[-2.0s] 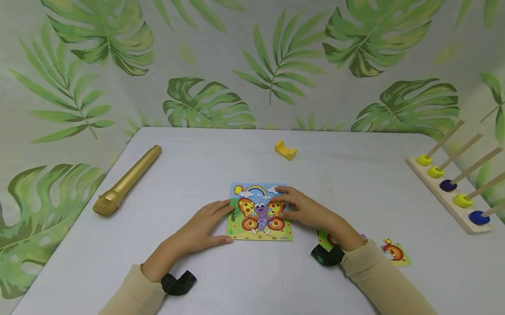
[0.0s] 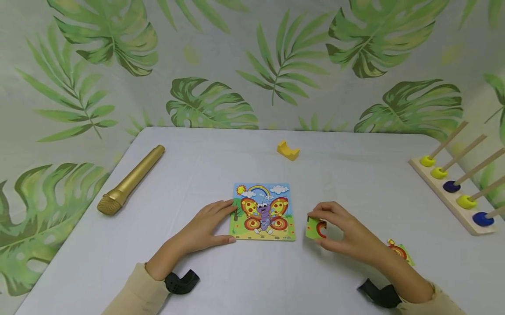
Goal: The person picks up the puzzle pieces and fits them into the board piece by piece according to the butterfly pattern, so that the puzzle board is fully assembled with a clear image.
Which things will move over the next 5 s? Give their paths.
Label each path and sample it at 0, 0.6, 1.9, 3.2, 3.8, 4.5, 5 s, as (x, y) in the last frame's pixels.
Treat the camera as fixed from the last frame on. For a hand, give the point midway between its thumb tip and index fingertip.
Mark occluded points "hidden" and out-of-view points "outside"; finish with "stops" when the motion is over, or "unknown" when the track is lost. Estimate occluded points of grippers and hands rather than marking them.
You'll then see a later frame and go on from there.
green puzzle piece with left wing: (317, 229) (262, 224) (251, 224) stops
right hand: (314, 228) (259, 223) (247, 220) (251, 215) (331, 215) (356, 243) (355, 244)

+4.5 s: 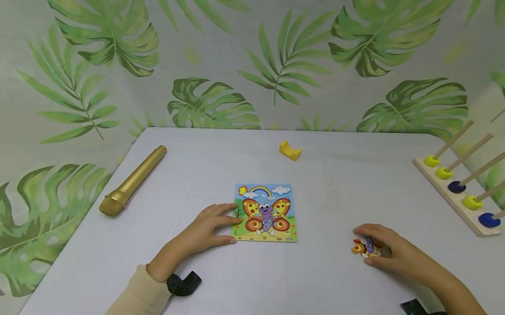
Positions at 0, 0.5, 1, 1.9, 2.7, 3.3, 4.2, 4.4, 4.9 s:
puzzle piece with purple butterfly body: (366, 247) (365, 247) (336, 229) (271, 226) (266, 226) stops
right hand: (360, 244) (358, 246) (329, 229) (265, 227) (258, 227) (265, 225) (268, 222) (287, 215) (375, 220)

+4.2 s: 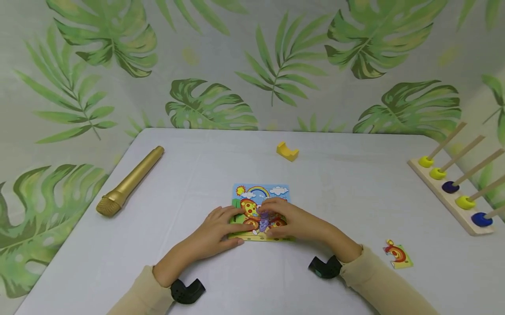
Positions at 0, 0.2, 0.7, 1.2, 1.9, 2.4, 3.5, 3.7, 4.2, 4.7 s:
green puzzle piece with right wing: (398, 255) (398, 255) (398, 255) (398, 255) (399, 257) (393, 261) (286, 227) (281, 226) stops
right hand: (265, 221) (284, 215) (370, 219) (393, 240) (390, 253) (383, 258) (283, 227) (277, 227) (274, 227) (280, 225)

